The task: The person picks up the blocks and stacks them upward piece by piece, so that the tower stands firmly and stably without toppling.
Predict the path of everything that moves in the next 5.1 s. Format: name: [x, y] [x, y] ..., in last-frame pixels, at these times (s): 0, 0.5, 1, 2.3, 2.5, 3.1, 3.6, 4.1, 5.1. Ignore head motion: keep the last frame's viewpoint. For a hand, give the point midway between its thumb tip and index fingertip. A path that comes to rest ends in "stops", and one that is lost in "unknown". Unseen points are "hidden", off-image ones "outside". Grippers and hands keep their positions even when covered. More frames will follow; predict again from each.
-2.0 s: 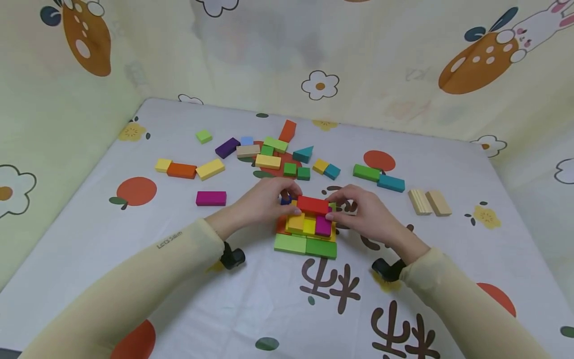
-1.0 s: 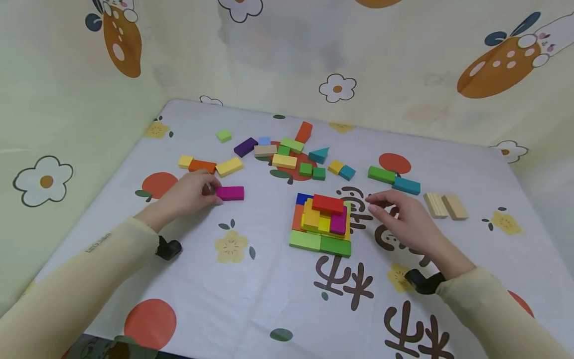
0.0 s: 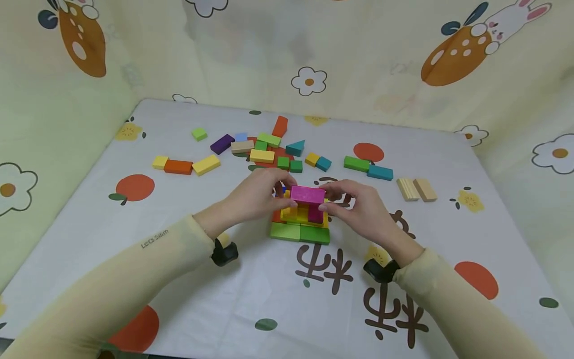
magenta rectangular block: [308, 195] [304, 207] stops
pale yellow rectangular block: [206, 164] [206, 164] [206, 164] [206, 164] [206, 164] [206, 164] [206, 164] [208, 163] [242, 196]
left hand: [305, 197] [301, 207] [300, 207] [300, 199] [298, 198] [226, 190] [199, 175] [216, 168] unknown
right hand: [329, 198] [325, 209] [325, 210] [326, 203] [327, 203] [334, 215] stops

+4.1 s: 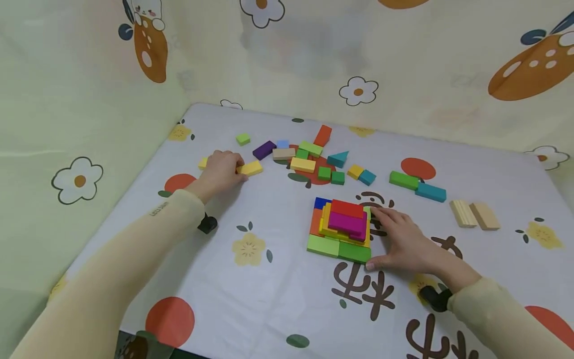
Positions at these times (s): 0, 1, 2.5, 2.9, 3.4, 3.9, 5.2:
pale yellow rectangular block: [249, 169] [281, 205] [327, 202] [349, 208] [351, 199] [305, 179] [297, 189]
pale yellow rectangular block: [303, 165] [303, 165] [303, 165] [303, 165] [303, 165] hidden [334, 169]
right hand: [372, 233] [372, 233] [371, 194] [372, 207] [371, 201] [364, 174] [346, 174]

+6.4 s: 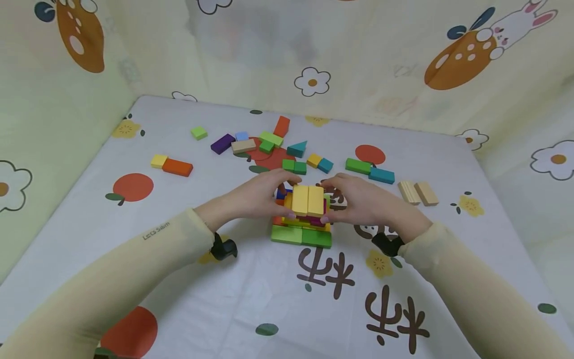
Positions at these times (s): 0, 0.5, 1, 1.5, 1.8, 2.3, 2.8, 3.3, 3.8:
orange rectangular block: [178, 168] [178, 168] [178, 168] [182, 166] [184, 166] [198, 176] [245, 192] [251, 198] [249, 200]
green rectangular block: [359, 167] [359, 167] [359, 167] [359, 167] [356, 166] [358, 166] [349, 176] [351, 202] [350, 205]
left hand: [308, 198] [308, 197] [307, 195] [204, 166] [195, 170] [214, 176] [257, 192] [266, 198] [264, 200]
right hand: [328, 201] [329, 202] [331, 200] [357, 183] [366, 170] [373, 164] [354, 176] [358, 203] [358, 208]

